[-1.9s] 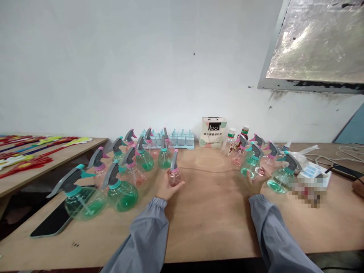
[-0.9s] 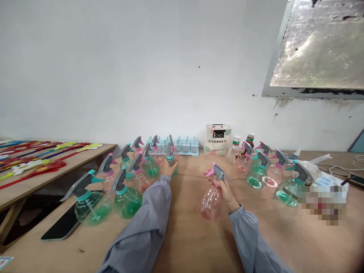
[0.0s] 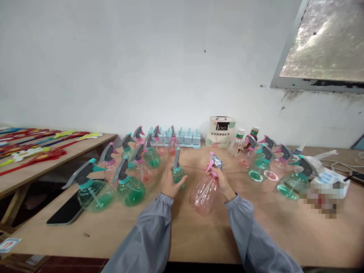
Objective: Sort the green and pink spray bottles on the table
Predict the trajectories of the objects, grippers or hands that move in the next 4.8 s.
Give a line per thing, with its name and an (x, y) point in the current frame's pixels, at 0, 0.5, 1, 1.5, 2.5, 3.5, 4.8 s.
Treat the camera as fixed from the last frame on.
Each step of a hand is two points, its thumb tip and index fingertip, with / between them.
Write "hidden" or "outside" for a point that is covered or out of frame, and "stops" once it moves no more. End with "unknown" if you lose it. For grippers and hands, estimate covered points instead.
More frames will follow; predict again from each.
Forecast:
pink spray bottle: (205, 190) (206, 194) (204, 189) (255, 191) (274, 181) stops
green spray bottle: (177, 173) (178, 173) (178, 173) (178, 173) (179, 173) (206, 188) (201, 187)
pink spray bottle: (173, 144) (173, 144) (173, 144) (173, 144) (173, 144) (174, 142) (174, 170)
left hand: (184, 175)/(174, 165) (184, 175)/(175, 165) (184, 176)/(175, 165) (185, 175)/(176, 165) (185, 176)/(177, 165) (183, 140)/(180, 138) (179, 179)/(185, 171)
right hand: (210, 166)/(206, 165) (209, 170)/(202, 165) (210, 167)/(206, 170) (259, 172)/(261, 171) (290, 178)/(298, 172) (200, 181)/(203, 165) (202, 166)/(196, 160)

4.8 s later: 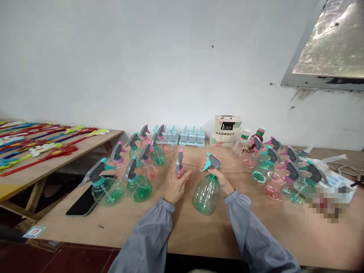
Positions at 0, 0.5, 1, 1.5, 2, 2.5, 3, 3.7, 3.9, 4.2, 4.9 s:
green spray bottle: (206, 190) (204, 193) (206, 195) (216, 186) (232, 173) (237, 172) (237, 157) stops
pink spray bottle: (180, 171) (180, 172) (183, 172) (182, 172) (182, 171) (182, 172) (182, 171) (201, 184) (206, 192) (206, 189) (216, 210)
green spray bottle: (138, 185) (138, 185) (138, 185) (138, 185) (138, 185) (138, 185) (138, 185) (138, 185) (138, 185) (137, 186) (162, 187)
left hand: (184, 178)/(190, 171) (186, 179)/(190, 171) (187, 178)/(191, 171) (186, 178)/(191, 171) (186, 179)/(191, 171) (186, 179)/(191, 171) (186, 179)/(191, 172) (205, 198)/(210, 190) (207, 213)/(214, 202) (144, 193)/(134, 186) (168, 188)/(154, 181)
right hand: (207, 168)/(201, 162) (209, 170)/(205, 163) (210, 170)/(207, 163) (215, 168)/(215, 165) (230, 161)/(233, 159) (231, 179)/(244, 171) (232, 162)/(243, 158) (195, 178)/(205, 160) (201, 175)/(204, 162) (203, 176)/(204, 165) (214, 184)/(205, 176)

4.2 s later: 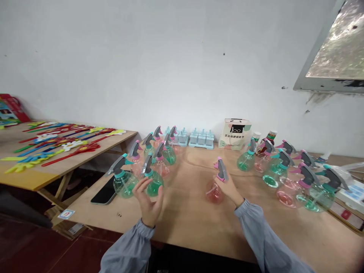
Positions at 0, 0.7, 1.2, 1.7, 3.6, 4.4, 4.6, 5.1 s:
pink spray bottle: (216, 187) (227, 206) (223, 201) (220, 197) (257, 173) stops
green spray bottle: (152, 180) (172, 185) (193, 174) (194, 174) (195, 177) (215, 184) (219, 186) (218, 190)
pink spray bottle: (161, 165) (161, 165) (161, 165) (161, 165) (161, 165) (176, 169) (179, 170) (190, 173)
left hand: (160, 185)/(152, 179) (179, 185)/(167, 177) (199, 178)/(190, 167) stops
right hand: (213, 175)/(214, 165) (224, 182)/(215, 175) (222, 178)/(217, 177) (223, 177)/(218, 174) (232, 190)/(247, 179) (216, 171)/(216, 165) (221, 166)/(216, 163) (223, 167)/(216, 166)

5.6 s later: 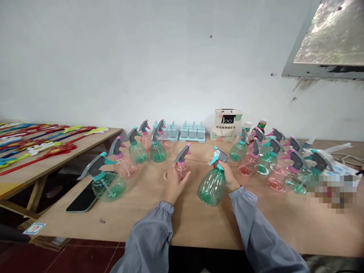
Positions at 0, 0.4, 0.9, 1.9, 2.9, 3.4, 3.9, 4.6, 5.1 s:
green spray bottle: (213, 184) (211, 182) (225, 182) (260, 179) stops
pink spray bottle: (181, 168) (182, 168) (183, 168) (183, 169) (200, 174) (206, 177) (205, 183) (203, 183) (202, 180)
green spray bottle: (158, 149) (158, 149) (158, 149) (158, 149) (157, 146) (178, 163) stops
left hand: (187, 172)/(177, 162) (187, 172)/(177, 162) (188, 172)/(177, 162) (190, 174)/(179, 165) (166, 148)/(150, 141) (182, 167)/(171, 158) stops
right hand: (217, 160)/(210, 160) (215, 161)/(212, 162) (230, 169)/(230, 171) (264, 193)/(270, 175) (193, 167)/(199, 149) (209, 159)/(205, 157) (209, 164)/(205, 161) stops

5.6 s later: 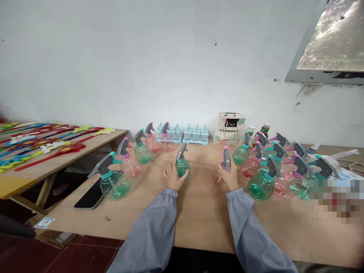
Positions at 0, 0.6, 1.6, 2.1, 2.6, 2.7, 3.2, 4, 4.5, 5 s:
pink spray bottle: (222, 171) (224, 153) (225, 148) stops
green spray bottle: (182, 165) (182, 165) (190, 168) (204, 177) (212, 178) (213, 180) (207, 182) (205, 188) (204, 184) (217, 173)
pink spray bottle: (167, 141) (167, 141) (167, 141) (166, 141) (170, 143) (172, 148) (181, 166) (182, 169) stops
left hand: (186, 170)/(177, 160) (186, 170)/(177, 159) (192, 173)/(184, 162) (174, 150)/(173, 147) (176, 144)/(171, 140) (178, 150)/(171, 145) (188, 172)/(179, 163) stops
right hand: (218, 161)/(221, 156) (215, 157)/(231, 151) (208, 163)/(216, 156) (202, 167)/(210, 155) (218, 161)/(212, 156) (220, 160)/(212, 155) (217, 159)/(212, 160) (211, 163)/(205, 163) (213, 163)/(208, 162) (223, 159)/(221, 159)

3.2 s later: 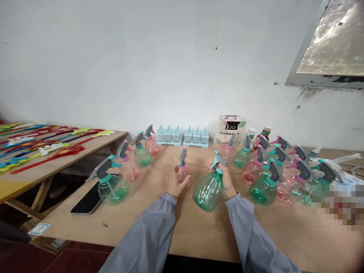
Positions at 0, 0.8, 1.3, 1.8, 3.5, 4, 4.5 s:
green spray bottle: (209, 187) (206, 193) (206, 190) (218, 178) (232, 166) stops
pink spray bottle: (182, 171) (183, 173) (183, 173) (184, 173) (199, 180) (202, 196) (199, 195)
green spray bottle: (112, 187) (112, 187) (112, 187) (112, 187) (112, 187) (146, 178) (170, 172)
left hand: (188, 176)/(179, 166) (189, 178)/(180, 168) (189, 178)/(181, 168) (189, 178)/(180, 168) (137, 169)/(102, 166) unknown
right hand: (218, 163)/(213, 164) (213, 167)/(206, 167) (215, 167)/(210, 166) (224, 163)/(222, 162) (200, 166)/(200, 163) (204, 167)/(201, 169) (206, 167)/(200, 170)

